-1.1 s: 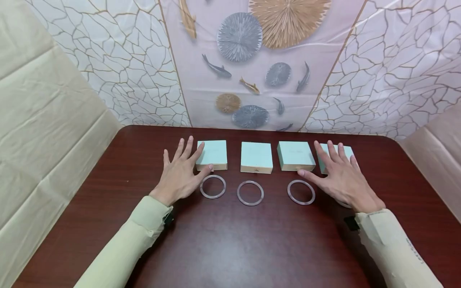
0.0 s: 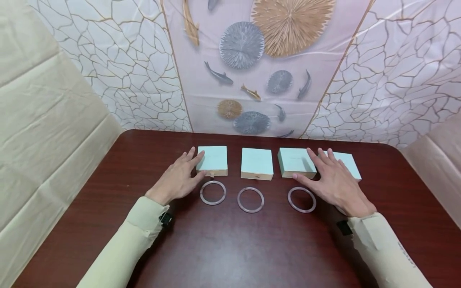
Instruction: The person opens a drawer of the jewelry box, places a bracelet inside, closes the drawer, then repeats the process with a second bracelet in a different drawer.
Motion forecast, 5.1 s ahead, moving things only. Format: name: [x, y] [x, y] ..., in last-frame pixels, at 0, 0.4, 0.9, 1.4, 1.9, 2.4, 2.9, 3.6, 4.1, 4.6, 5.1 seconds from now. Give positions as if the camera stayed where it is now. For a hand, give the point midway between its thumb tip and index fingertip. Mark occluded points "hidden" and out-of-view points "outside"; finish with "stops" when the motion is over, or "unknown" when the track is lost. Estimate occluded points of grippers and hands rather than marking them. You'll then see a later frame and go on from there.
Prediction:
left hand: [210, 161] [209, 161] [206, 160] [201, 157] [200, 155] [201, 154] [205, 154] [206, 155] [205, 154] [205, 154] [206, 150]
right hand: [306, 160] [305, 161] [305, 163] [299, 164] [295, 165] [288, 164] [286, 162] [277, 161] [269, 160] [261, 159] [255, 156]

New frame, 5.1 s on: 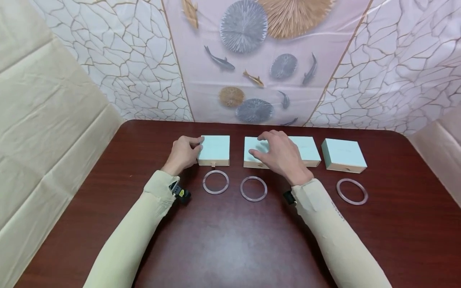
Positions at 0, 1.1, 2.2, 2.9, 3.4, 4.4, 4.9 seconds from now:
right hand: [258, 146] [245, 144] [231, 147] [226, 151] [222, 159] [220, 164] [221, 165]

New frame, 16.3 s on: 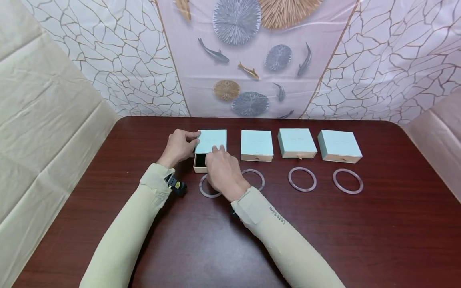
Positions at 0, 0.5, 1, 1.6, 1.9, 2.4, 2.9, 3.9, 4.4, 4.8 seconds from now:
right hand: [217, 167] [218, 168] [218, 171] [219, 172] [219, 172] [220, 173] [220, 173] [219, 178] [220, 180] [221, 183]

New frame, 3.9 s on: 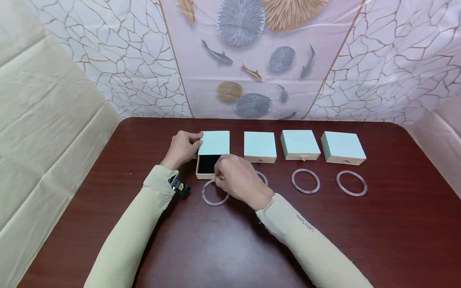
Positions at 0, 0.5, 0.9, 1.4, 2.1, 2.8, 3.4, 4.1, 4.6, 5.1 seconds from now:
right hand: [222, 179] [223, 181] [224, 184] [226, 201] [230, 205] stops

